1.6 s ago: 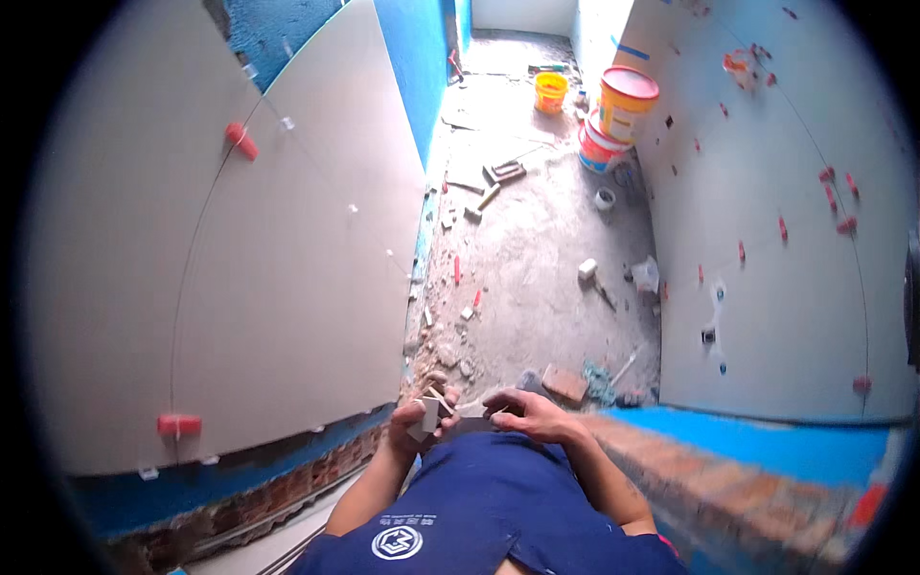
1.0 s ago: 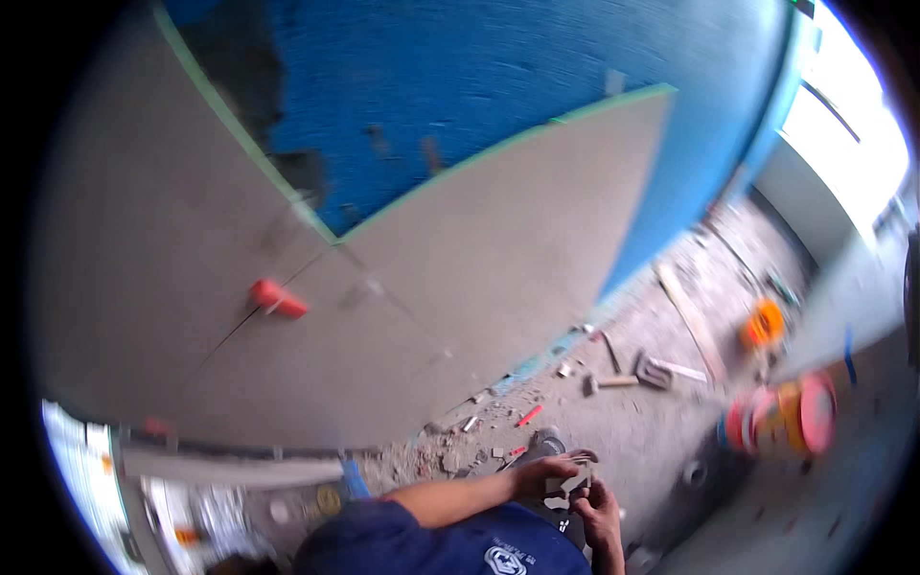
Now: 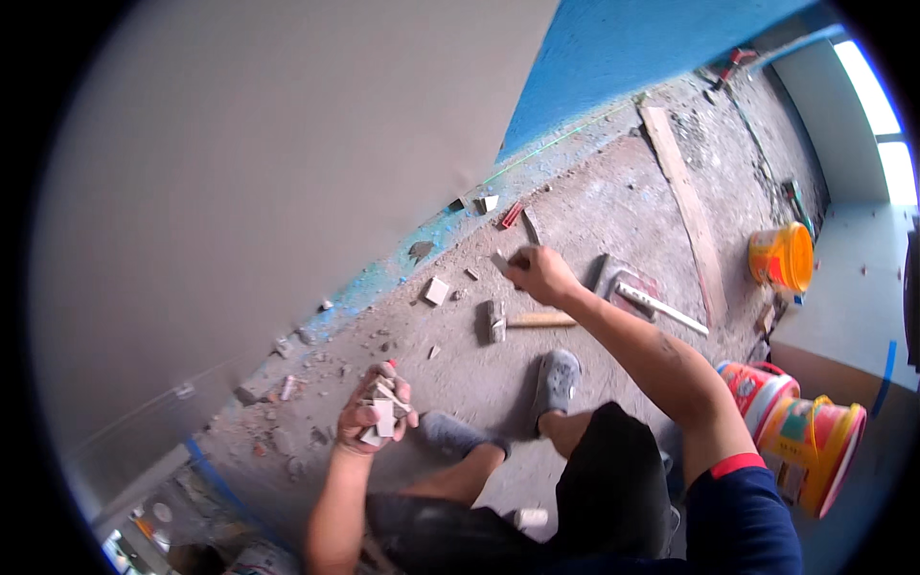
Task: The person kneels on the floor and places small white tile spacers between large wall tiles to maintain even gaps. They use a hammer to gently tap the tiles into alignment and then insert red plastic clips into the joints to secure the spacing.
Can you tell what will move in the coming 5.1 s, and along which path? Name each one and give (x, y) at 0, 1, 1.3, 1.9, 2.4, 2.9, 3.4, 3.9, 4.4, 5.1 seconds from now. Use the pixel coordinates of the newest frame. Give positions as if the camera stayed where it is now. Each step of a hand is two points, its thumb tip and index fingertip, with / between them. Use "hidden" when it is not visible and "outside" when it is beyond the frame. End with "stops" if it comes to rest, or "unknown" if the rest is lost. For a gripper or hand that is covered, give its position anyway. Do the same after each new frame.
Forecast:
bunch of small tile offcuts: (382, 411) (412, 412) (421, 414) (423, 411) (423, 410) (426, 403) (433, 392) (429, 355) (434, 355) (427, 344)
small tile shim: (500, 262) (475, 193) (477, 190) (472, 199) stops
left hand: (372, 412)/(389, 368) (410, 418)/(412, 389) (417, 421)/(420, 392) (423, 419)/(424, 391) (423, 421)/(426, 391) (426, 414)/(431, 384) (432, 401)/(436, 373) (419, 351)/(427, 329) (411, 339)/(438, 330) (408, 349)/(423, 332)
right hand: (501, 266)/(515, 272) (485, 199)/(489, 194) (484, 198)/(488, 195) (484, 203)/(484, 196) (477, 198)/(480, 195) (474, 198)/(478, 195) (476, 197)/(484, 194) (456, 328)/(448, 312) (453, 352)/(455, 327) (464, 329)/(458, 315)

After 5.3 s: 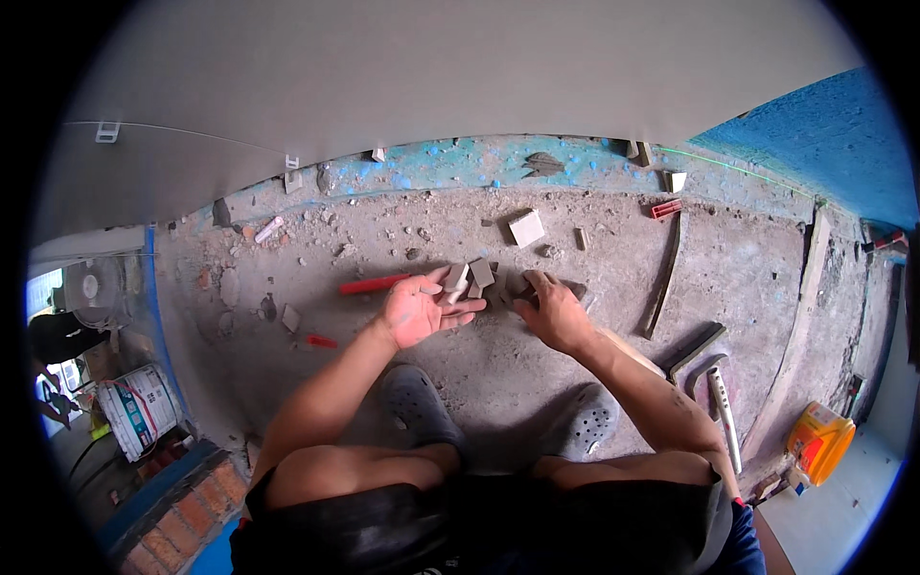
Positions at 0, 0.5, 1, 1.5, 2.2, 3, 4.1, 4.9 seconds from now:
bunch of small tile offcuts: (471, 280) (481, 287) (498, 294) stops
rectangular tile offcut: hidden hidden (460, 302) (418, 242) (364, 164) (461, 236) stops
narrow tile shim: hidden hidden hidden hidden hidden hidden (410, 198) (401, 156)
left hand: (437, 283)/(468, 268) (465, 297)/(470, 275) (465, 310)/(467, 292) (458, 285)/(485, 266) (364, 175)/(360, 177) (468, 288)/(484, 262) (411, 203)/(405, 202) (404, 165)/(396, 169)
right hand: (522, 303)/(529, 278) (500, 299)/(493, 262) (526, 276)/(526, 261) (543, 279)/(542, 260) (561, 317)/(559, 308) stops

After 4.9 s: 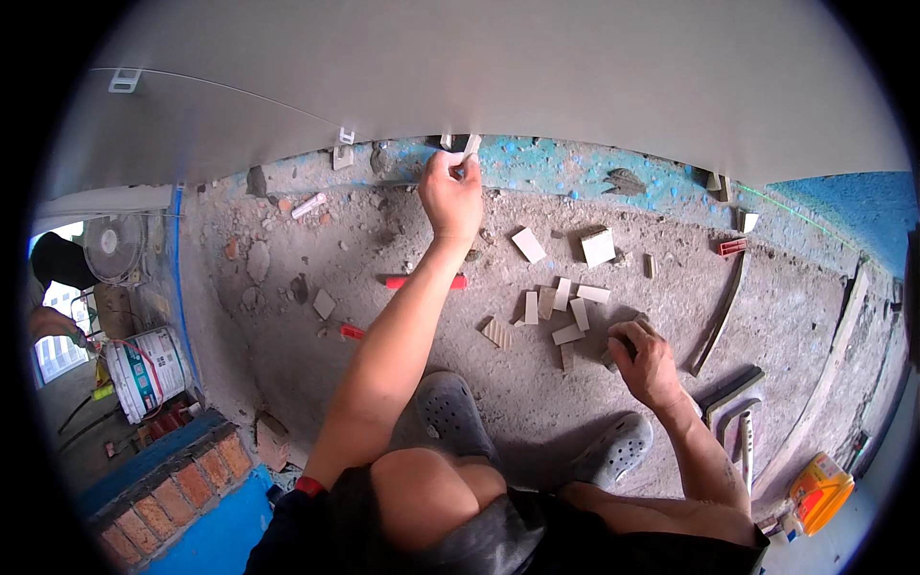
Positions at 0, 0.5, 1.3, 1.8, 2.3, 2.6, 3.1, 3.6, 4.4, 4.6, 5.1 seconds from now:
flat metal pry bar: (723, 313) (723, 313) (731, 306) (724, 334) (602, 242) (588, 211) (590, 204) stops
rectangular tile offcut: (528, 244) (528, 244) (528, 244) (533, 247) (567, 172) stops
left hand: (472, 157)/(463, 159) (480, 159)/(467, 162) (477, 163)/(464, 170) (520, 250)/(530, 232) (565, 179)/(570, 164) (566, 175)/(562, 165) (487, 160)/(464, 165) (488, 151)/(475, 160) (485, 155)/(474, 161) stops
right hand: (618, 343)/(617, 333) (617, 343)/(618, 333) (712, 341)/(720, 341) (704, 377)/(701, 389) (605, 304)/(614, 308) (589, 259)/(598, 270) (585, 242)/(588, 264) stops

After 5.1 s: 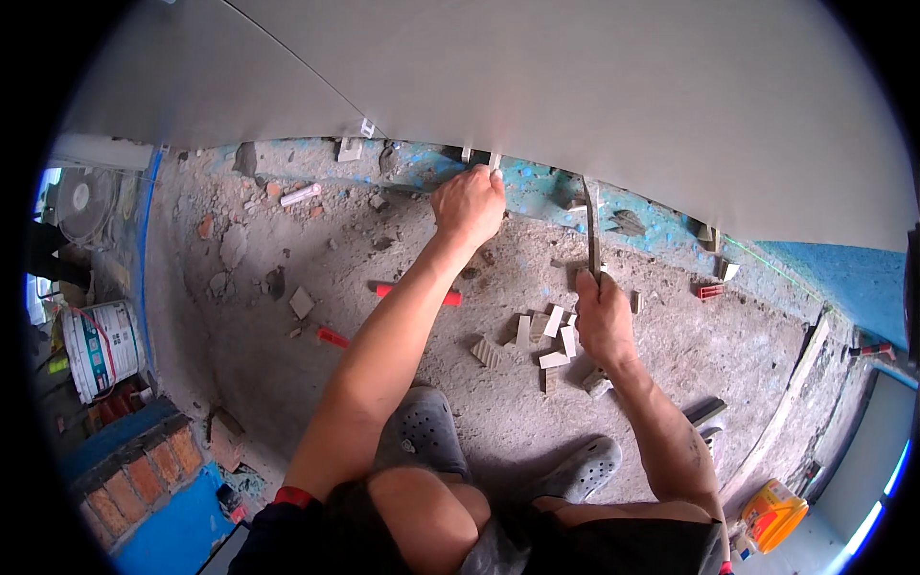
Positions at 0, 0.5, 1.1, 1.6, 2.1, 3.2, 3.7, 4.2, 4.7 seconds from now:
small square tile chip: (466, 152) (466, 152) (464, 154) (464, 154) (450, 193) (489, 242) stops
left hand: (495, 174)/(484, 185) (498, 175)/(487, 187) (474, 155)/(460, 162) (472, 155)/(461, 162) (459, 196)/(451, 198) (385, 149)/(392, 144) (500, 174)/(485, 186) stops

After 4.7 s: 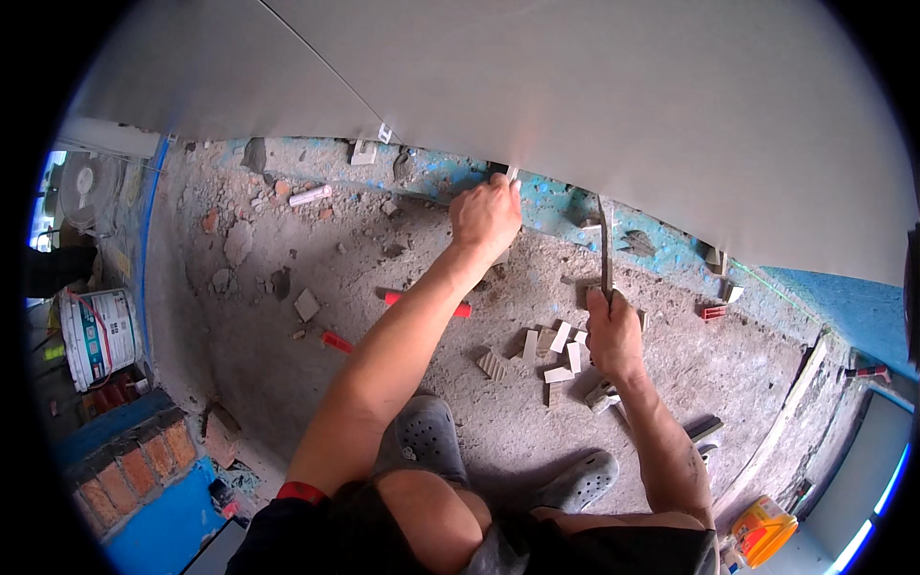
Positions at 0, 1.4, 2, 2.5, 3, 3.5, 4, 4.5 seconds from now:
left hand: (515, 184)/(501, 195) (404, 150)/(407, 147) (402, 152)/(404, 150) (521, 189)/(496, 194) (515, 181)/(502, 194) stops

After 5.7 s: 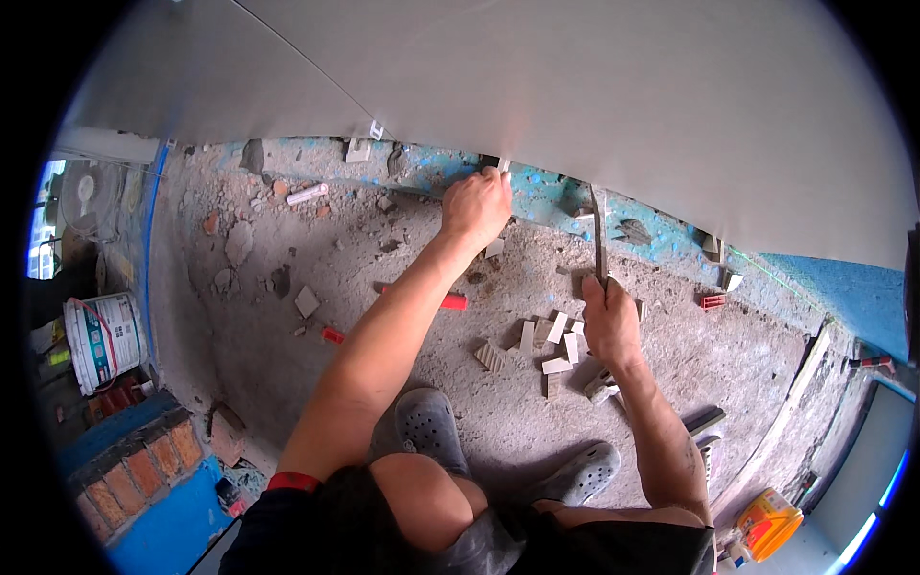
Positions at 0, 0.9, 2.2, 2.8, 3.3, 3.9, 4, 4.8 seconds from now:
left hand: (504, 177)/(491, 187) (388, 146)/(394, 144) (380, 143)/(382, 140) (503, 182)/(481, 189) (501, 179)/(484, 189) stops
right hand: (590, 279)/(594, 301) (607, 285)/(595, 305) (582, 283)/(574, 306) (584, 279)/(579, 301) (586, 282)/(585, 303) stops

